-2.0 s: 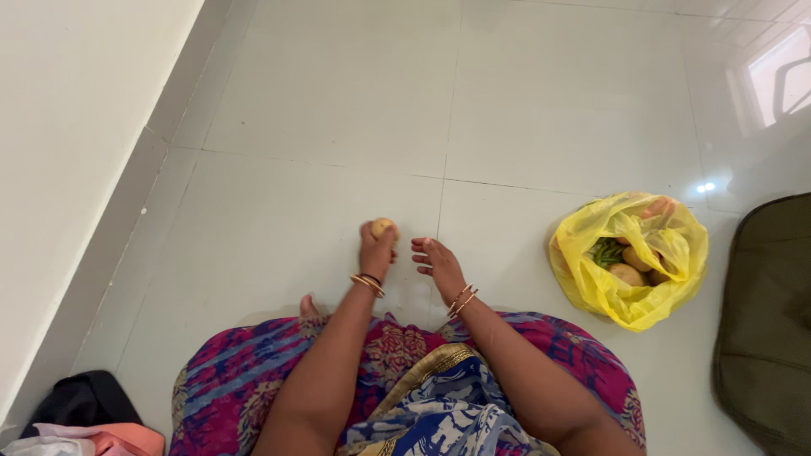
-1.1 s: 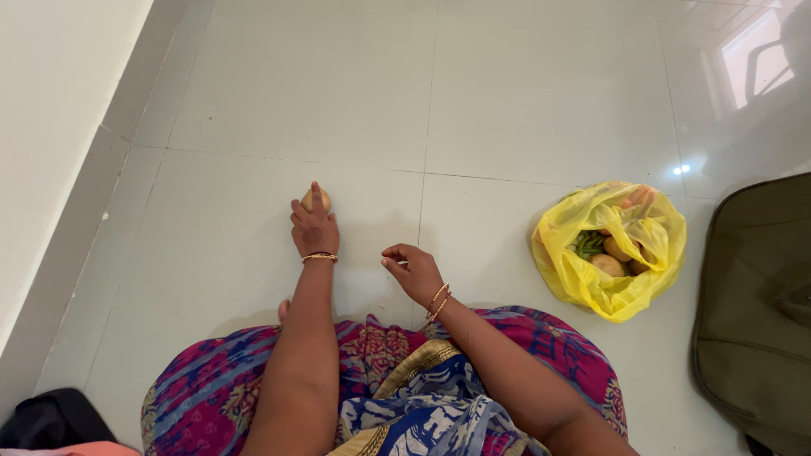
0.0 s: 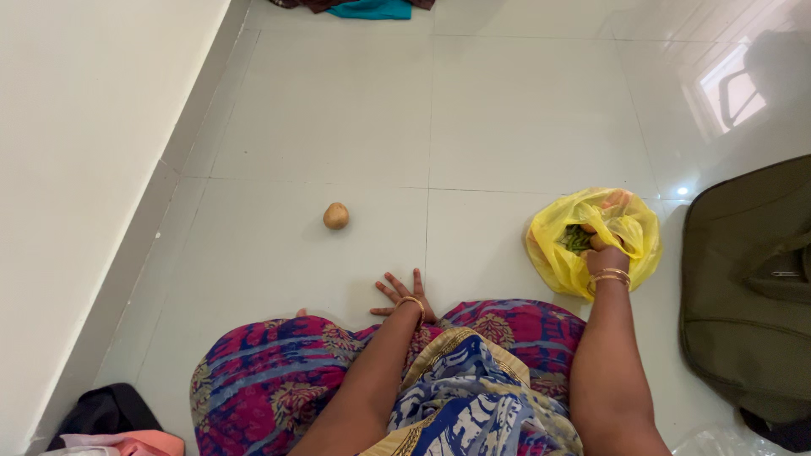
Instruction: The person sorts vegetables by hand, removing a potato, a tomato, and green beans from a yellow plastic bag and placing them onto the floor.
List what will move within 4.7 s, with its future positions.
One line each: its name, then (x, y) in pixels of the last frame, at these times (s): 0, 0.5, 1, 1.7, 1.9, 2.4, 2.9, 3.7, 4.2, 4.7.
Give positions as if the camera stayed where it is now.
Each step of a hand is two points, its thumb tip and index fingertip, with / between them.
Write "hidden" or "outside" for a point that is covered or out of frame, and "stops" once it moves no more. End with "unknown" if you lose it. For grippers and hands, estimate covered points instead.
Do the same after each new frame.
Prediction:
pale oval potato: (601, 243) (604, 247) (606, 251) (441, 256) (431, 249) (444, 265) (426, 232) (443, 242) (412, 238) (442, 260)
left hand: (443, 322)/(414, 268) (450, 333)/(416, 270) (444, 325)/(417, 272) (426, 254)/(436, 257) (426, 246)/(433, 248) (445, 244)/(454, 272) (416, 227)/(430, 238) (431, 232)/(447, 232) (417, 230)/(422, 243) (440, 237)/(449, 265)
right hand: (581, 249)/(590, 233) (580, 257)/(622, 252) (590, 243)/(618, 244) (436, 247)/(439, 236) (431, 247)/(434, 233) (454, 234)/(433, 242) (440, 228)/(438, 223) (465, 227)/(445, 232) (414, 240)/(422, 221) (452, 224)/(433, 234)

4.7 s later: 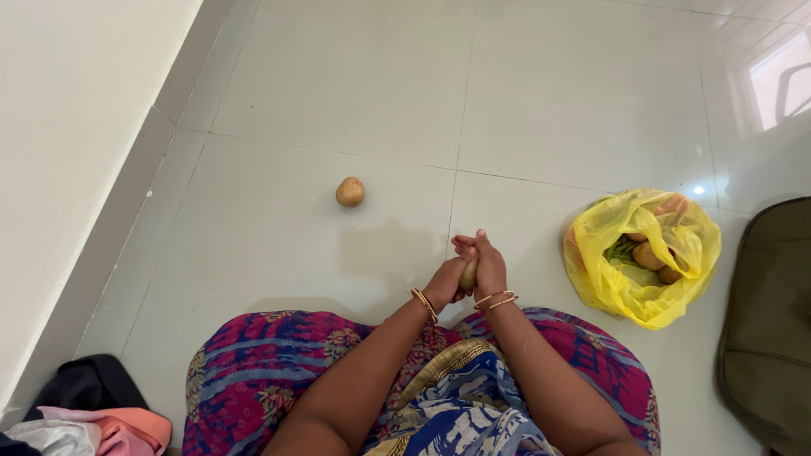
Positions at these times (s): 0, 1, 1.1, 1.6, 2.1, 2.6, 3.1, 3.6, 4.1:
pale oval potato: (469, 274) (460, 263) (459, 262) (463, 245) (445, 228) (477, 251) (441, 246) (467, 260) (441, 243)
left hand: (468, 245)/(474, 275) (449, 231)/(469, 247) (456, 233)/(472, 254) (467, 239)/(471, 260) (442, 228)/(448, 230) (471, 244)/(477, 270) (427, 226)/(443, 238) (461, 234)/(467, 247) (428, 231)/(445, 239)
right hand: (482, 232)/(458, 239) (454, 240)/(453, 224) (462, 235)/(452, 227) (481, 228)/(454, 244) (449, 245)/(461, 220) (499, 221)/(467, 225) (437, 257)/(443, 228) (484, 232)/(456, 236) (438, 253)/(446, 226)

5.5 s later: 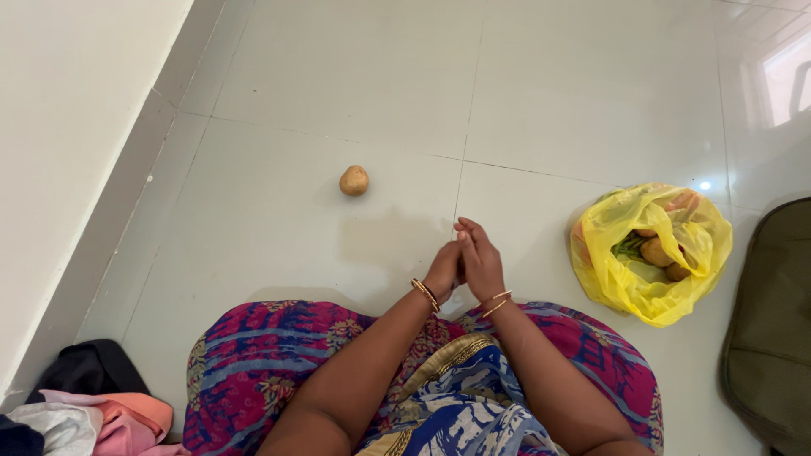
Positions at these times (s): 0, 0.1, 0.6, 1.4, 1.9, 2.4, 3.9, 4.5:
pale oval potato: (466, 262) (468, 264) (473, 240) (459, 238) (472, 239) (461, 239) (465, 237) (443, 227)
left hand: (463, 236)/(475, 250) (466, 238)/(480, 252) (458, 226)/(470, 231) (465, 230)/(476, 244) (455, 232)/(469, 231) (475, 251)/(464, 244) (462, 226)/(472, 245) (447, 219)/(456, 233)
right hand: (462, 232)/(461, 221) (469, 229)/(464, 228) (490, 220)/(474, 225) (465, 232)/(469, 211) (494, 225)/(481, 220) (469, 230)/(473, 214) (481, 227)/(475, 217) (454, 238)/(459, 217)

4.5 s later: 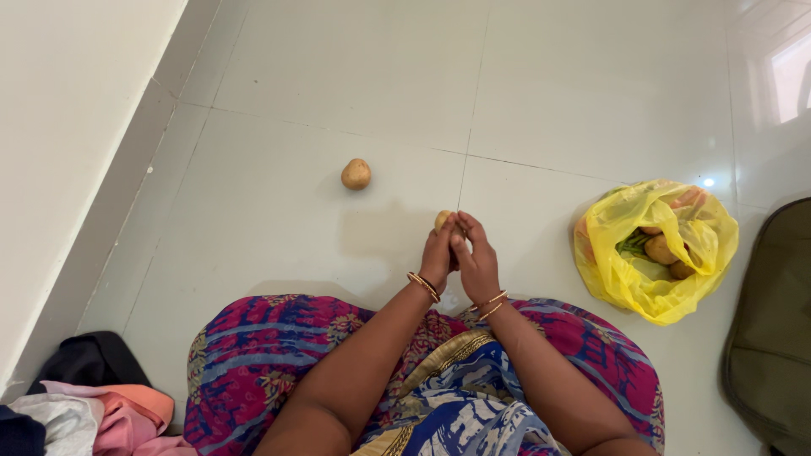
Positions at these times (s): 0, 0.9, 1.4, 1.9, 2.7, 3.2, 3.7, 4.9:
pale oval potato: (446, 224) (448, 224) (473, 233) (450, 227) (462, 226) (473, 236) (455, 222) (452, 227)
left hand: (450, 216)/(459, 231) (449, 217)/(461, 229) (464, 225)/(474, 240) (460, 221)/(458, 233) (461, 227)/(457, 228) (467, 226)/(476, 237) (459, 221)/(458, 229) (462, 222)/(459, 228)
right hand: (456, 235)/(462, 215) (456, 236)/(461, 213) (494, 221)/(476, 228) (465, 232)/(462, 215) (474, 227)/(474, 210) (495, 222)/(481, 220) (472, 227)/(468, 212) (472, 228)/(464, 214)

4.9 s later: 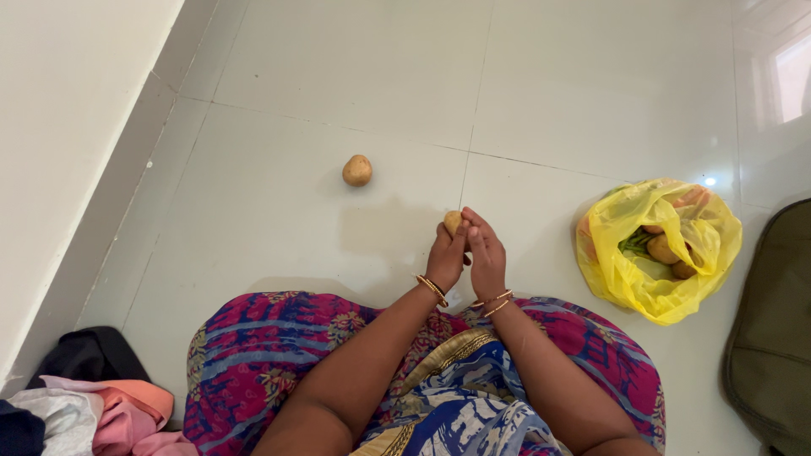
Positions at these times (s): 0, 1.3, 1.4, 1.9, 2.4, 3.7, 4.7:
pale oval potato: (454, 225) (476, 239) (478, 238) (463, 233) (476, 239) stops
left hand: (464, 220)/(461, 227) (463, 222)/(477, 236) (463, 223)/(478, 230) (472, 223)/(474, 239) (482, 231)/(484, 242) (458, 227)/(479, 223) (463, 226)/(482, 223)
right hand: (475, 227)/(466, 212) (495, 220)/(477, 220) (499, 220)/(475, 224) (467, 233)/(473, 211) (499, 222)/(469, 224) (504, 220)/(483, 222) (506, 220)/(485, 219)

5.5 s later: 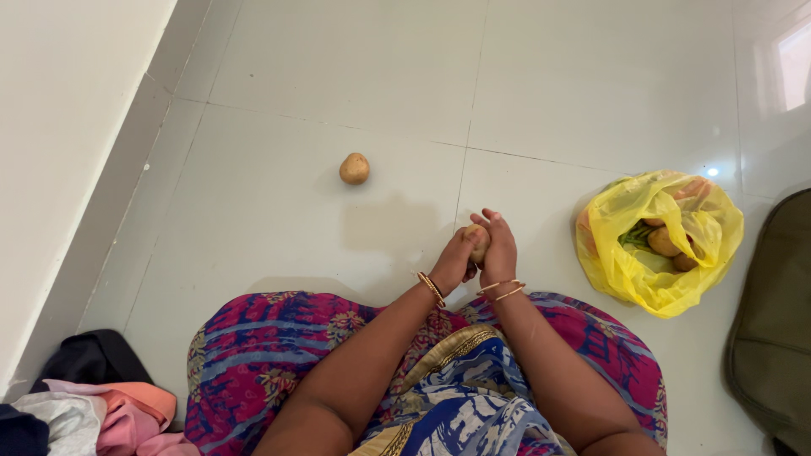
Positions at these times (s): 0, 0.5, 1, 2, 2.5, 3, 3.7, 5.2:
pale oval potato: (476, 242) (463, 231) (474, 237) (473, 242) (466, 231) (474, 227) (469, 229) (449, 224)
left hand: (473, 229)/(481, 238) (466, 225)/(462, 233) (474, 229)/(476, 232) (472, 231)/(475, 236) (466, 223)/(468, 238) (465, 221)/(471, 230) (465, 223)/(474, 228) (451, 211)/(454, 221)
right hand: (498, 215)/(484, 211) (480, 221)/(480, 204) (496, 215)/(479, 210) (494, 220)/(483, 218) (468, 227)/(475, 211) (497, 218)/(481, 218) (488, 218)/(481, 213) (456, 232)/(469, 204)

